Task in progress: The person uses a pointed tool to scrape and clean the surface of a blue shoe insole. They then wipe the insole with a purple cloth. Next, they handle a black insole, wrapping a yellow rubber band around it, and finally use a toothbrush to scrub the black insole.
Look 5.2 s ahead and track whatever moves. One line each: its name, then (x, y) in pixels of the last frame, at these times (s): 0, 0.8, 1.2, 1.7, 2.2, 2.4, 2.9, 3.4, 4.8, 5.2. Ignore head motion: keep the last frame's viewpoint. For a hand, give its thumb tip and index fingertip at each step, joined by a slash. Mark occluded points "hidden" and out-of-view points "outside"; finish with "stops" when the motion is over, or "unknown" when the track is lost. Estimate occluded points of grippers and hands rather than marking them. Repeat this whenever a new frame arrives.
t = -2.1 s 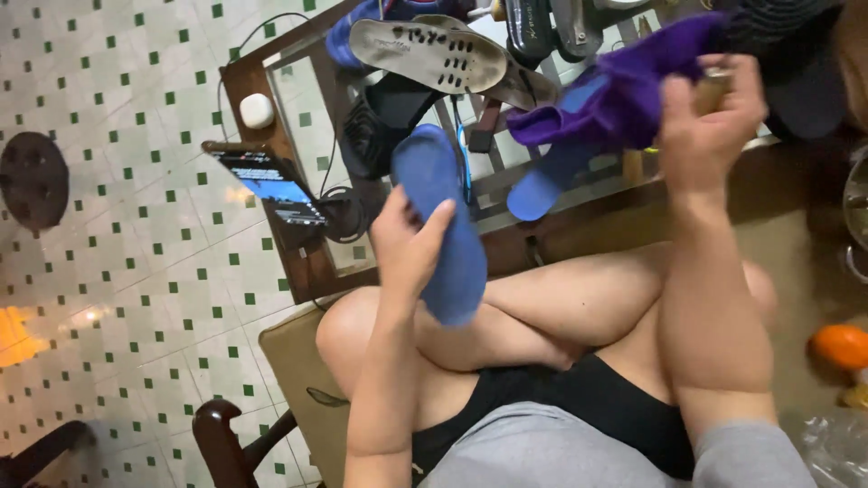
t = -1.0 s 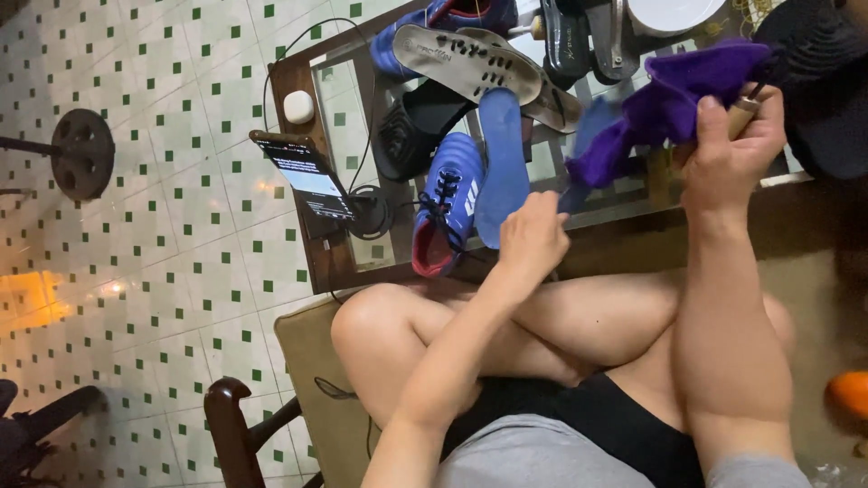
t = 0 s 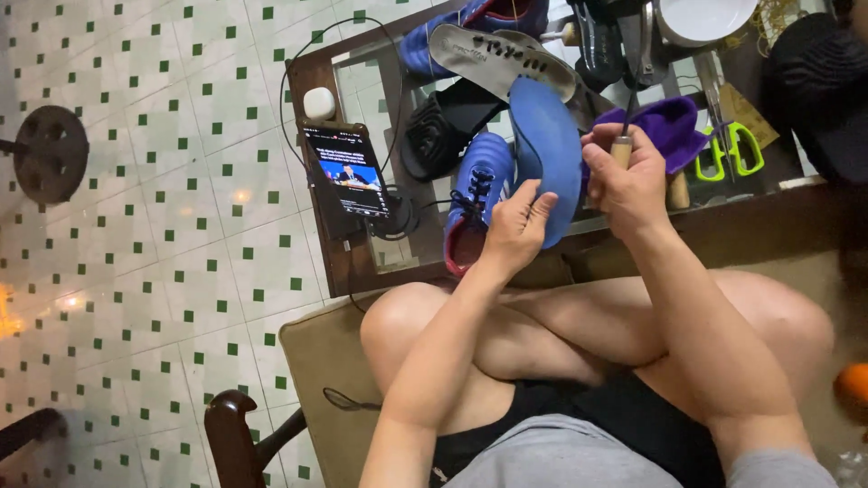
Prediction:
blue insole: (545, 156) (519, 178) (495, 146) (496, 119) (496, 109) (501, 121) (510, 131) (510, 137) (522, 156) (516, 162)
pointed tool with pale wooden handle: (623, 144) (594, 151) (586, 177) (569, 186) (557, 202) (554, 195) (557, 185) (558, 190) (562, 185) (564, 192)
left hand: (551, 194)/(559, 195) (484, 162)/(538, 149) (440, 152)/(510, 150) (440, 160)/(510, 153) (442, 163)/(510, 144) (449, 165)/(515, 150) (453, 167)/(521, 149) (458, 166)/(524, 151) (471, 174)/(537, 164) (466, 179)/(537, 165)
right hand: (590, 146)/(599, 131) (558, 172)/(565, 147) (592, 186)/(574, 154) (569, 197)/(573, 178) (563, 216)/(565, 186) (553, 207)/(562, 188) (557, 194)/(565, 176) (556, 198)/(565, 182) (561, 192)/(568, 178) (563, 201)/(570, 189)

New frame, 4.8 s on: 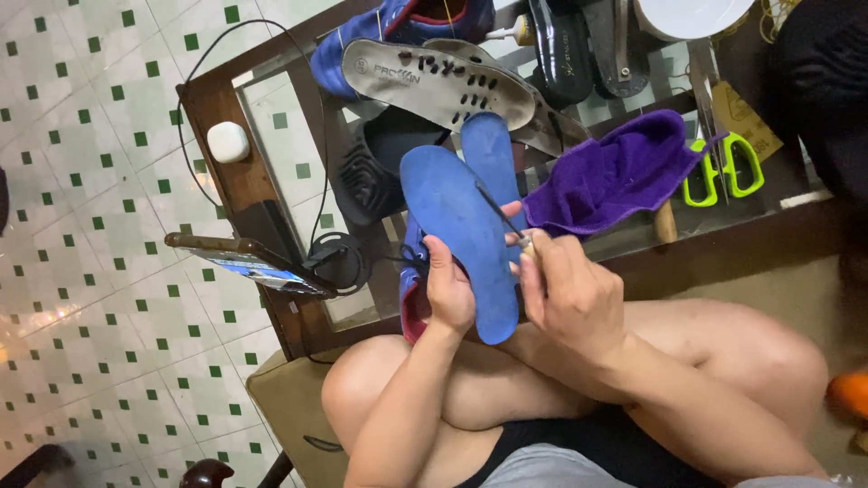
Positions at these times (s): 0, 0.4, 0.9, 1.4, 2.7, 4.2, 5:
blue insole: (464, 239) (460, 239) (478, 244) (481, 241) (503, 248) (527, 196) (527, 196)
pointed tool with pale wooden handle: (525, 243) (528, 250) (532, 230) (540, 232) (616, 158) (687, 224) (571, 265)
black ribbed slide sandal: (823, 95) (823, 95) (823, 95) (823, 95) (823, 95) (559, 210) (542, 209)
left hand: (418, 231)/(497, 203) (413, 234)/(499, 201) (437, 241)/(483, 216) (442, 236)/(485, 206) (458, 222)/(513, 221) (532, 285)/(522, 208) (551, 325)/(528, 205)
right hand: (524, 254)/(532, 232) (527, 262)/(535, 245) (531, 240)/(539, 218) (540, 242)/(546, 221) (615, 166)/(617, 145) (613, 221)/(642, 256) (544, 294)/(556, 284)

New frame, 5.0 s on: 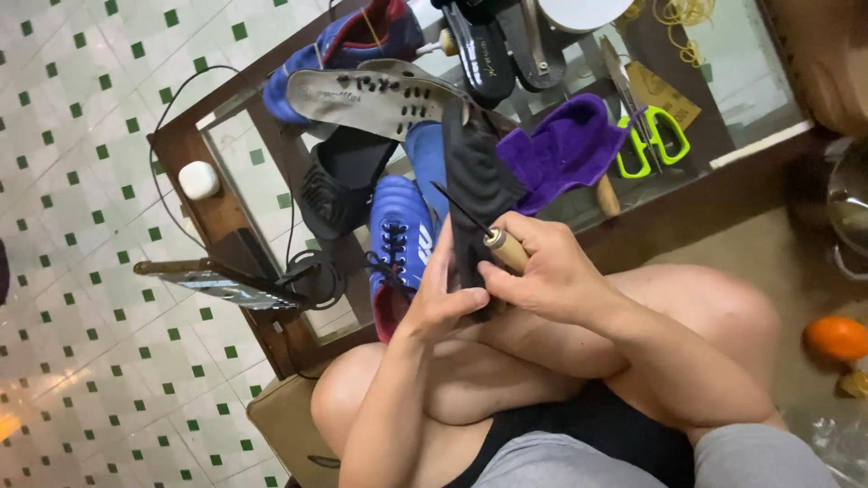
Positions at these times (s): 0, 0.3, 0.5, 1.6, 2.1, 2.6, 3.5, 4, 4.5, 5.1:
blue insole: (429, 169) (429, 169) (429, 169) (429, 169) (429, 169) (429, 169) (429, 169) (429, 169) (429, 169) (445, 199)
purple cloth: (562, 149) (562, 149) (562, 149) (562, 149) (562, 149) (562, 149) (562, 149) (562, 149) (531, 180) (535, 176)
pointed tool with pale wooden handle: (498, 240) (500, 234) (576, 181) (770, 75) (759, 80) (718, 103) (624, 93) (614, 95) stops
black ribbed slide sandal: (477, 197) (466, 192) (488, 170) (757, 28) (752, 29) (735, 37) (738, 67) stops
left hand: (493, 298)/(466, 195) (493, 290)/(441, 192) (483, 288)/(441, 191) (461, 249)/(453, 212) (445, 241)/(437, 214) (428, 230)/(418, 212) (415, 239)/(417, 222) (431, 240)/(433, 223) (439, 240)/(440, 224) (508, 284)/(538, 236)
right hand: (479, 270)/(487, 259) (490, 257)/(488, 235) (549, 210)/(547, 189) (758, 102)/(786, 99) (744, 110)/(763, 102) (684, 112)/(714, 133) (613, 124)/(635, 92) (558, 135)/(560, 107) (539, 99)/(563, 57) (507, 194)/(515, 149)

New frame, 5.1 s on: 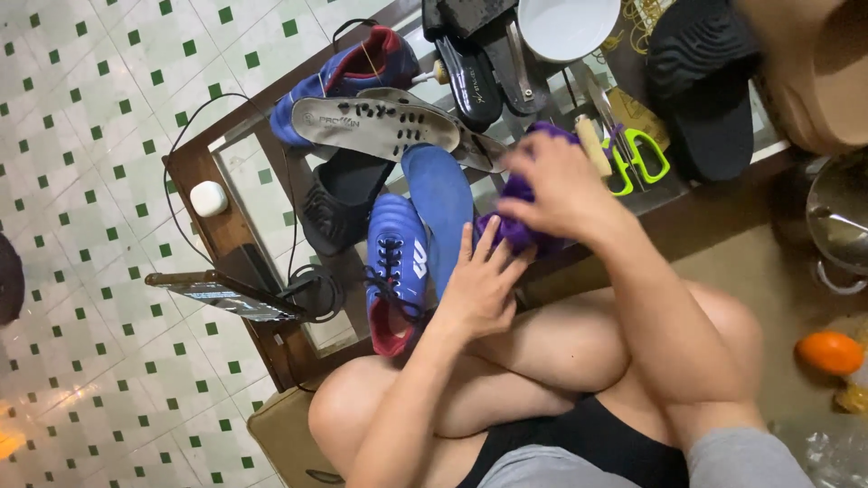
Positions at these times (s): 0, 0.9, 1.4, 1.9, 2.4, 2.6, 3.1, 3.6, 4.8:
blue insole: (442, 210) (418, 211) (420, 202) (431, 202) (451, 200) (412, 190) stops
purple cloth: (526, 190) (559, 175) (555, 177) (651, 133) (752, 118) (656, 127) (664, 151) stops
black low-heeled sandal: (515, 58) (515, 58) (515, 58) (515, 58) (515, 58) (515, 58) (515, 58) (507, 74) (483, 161)
black rubber heel piece: hidden hidden hidden (567, 149) (567, 149) (567, 149) (567, 149) (559, 155) (495, 209)
left hand: (504, 293)/(531, 246) (452, 252)/(424, 241) (459, 244)/(431, 241) (459, 247)/(435, 237) (472, 250)/(453, 231) (483, 253)/(469, 231) (521, 128)/(491, 76) (513, 124)/(510, 99) (401, 237)/(418, 248)
right hand: (501, 207)/(508, 166) (462, 224)/(459, 182) (486, 223)/(494, 165) (675, 136)/(665, 102) (850, 96)/(817, 65) (671, 117)/(683, 81) (567, 172)/(558, 140) (561, 166)/(559, 146) (492, 230)/(462, 222)

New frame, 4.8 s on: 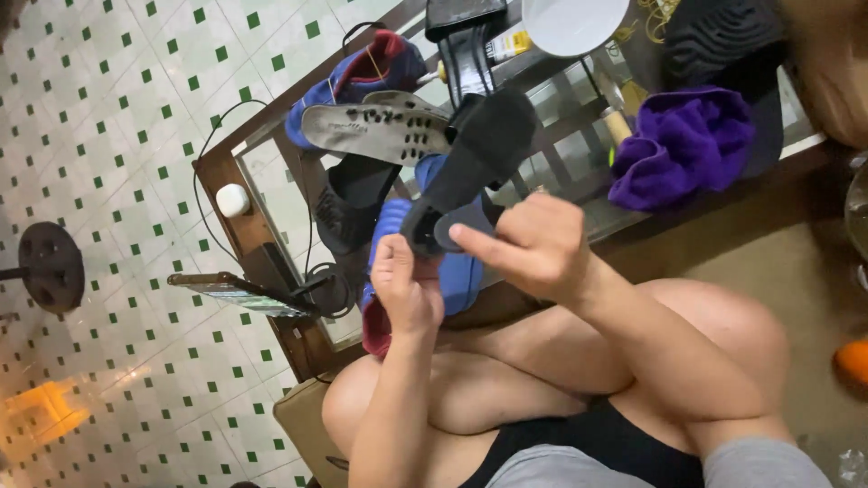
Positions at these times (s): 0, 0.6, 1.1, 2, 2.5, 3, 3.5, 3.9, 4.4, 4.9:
purple cloth: (682, 149) (682, 149) (682, 149) (682, 149) (682, 149) (682, 149) (682, 149) (682, 149) (669, 152) (823, 74)
black low-heeled sandal: (472, 165) (450, 173) (452, 179) (423, 177) (412, 182) (390, 173) (389, 176) (423, 186) (389, 185) (382, 201)
black rubber heel piece: (462, 228) (401, 245) (401, 253) (400, 255) (404, 260) (414, 262) (414, 263) (392, 258) (352, 257) (316, 252)
left hand: (395, 238)/(413, 250) (393, 249)/(408, 256) (392, 254)/(406, 264) (394, 263)/(406, 274) (400, 280)/(409, 281) (402, 292)/(414, 286) (411, 290)/(419, 284) (429, 265)/(396, 266) (367, 265)/(338, 257) (319, 263)/(313, 240)
right hand: (475, 240)/(445, 231) (440, 254)/(433, 216) (447, 253)/(434, 227) (417, 277)/(438, 226) (421, 285)/(434, 230) (435, 291)/(433, 233) (436, 294)/(435, 235) (426, 278)/(425, 239) (676, 135)/(681, 85) outside

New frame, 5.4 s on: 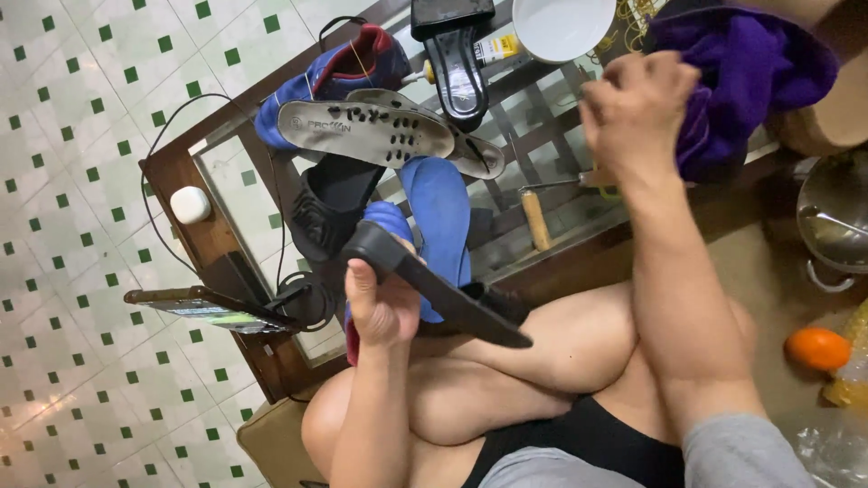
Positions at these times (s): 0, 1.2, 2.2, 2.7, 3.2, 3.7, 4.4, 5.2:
black low-heeled sandal: (437, 287) (454, 299) (459, 291) (449, 288) (439, 308) (447, 301) (460, 310) (488, 336)
black rubber heel piece: (380, 240) (426, 255) (443, 260) (445, 260) (444, 280) (446, 271) (472, 291) (519, 321)
yellow rubber band: hidden hidden (577, 118) (507, 219) (462, 248) (472, 232) (488, 246) (570, 248)
left hand: (353, 265)/(384, 234) (395, 269)/(432, 253) (411, 280)/(444, 234) (422, 281)/(436, 235) (414, 299)/(447, 254) (414, 285)/(443, 248) (438, 321)/(470, 277) (502, 360)/(492, 302)
right hand: (590, 91)/(588, 87) (616, 80)/(616, 65) (581, 105)/(605, 110) (506, 208)/(524, 204) (464, 261)/(466, 256) (488, 225)/(500, 249) (469, 260)/(477, 266) (590, 280)/(537, 260)

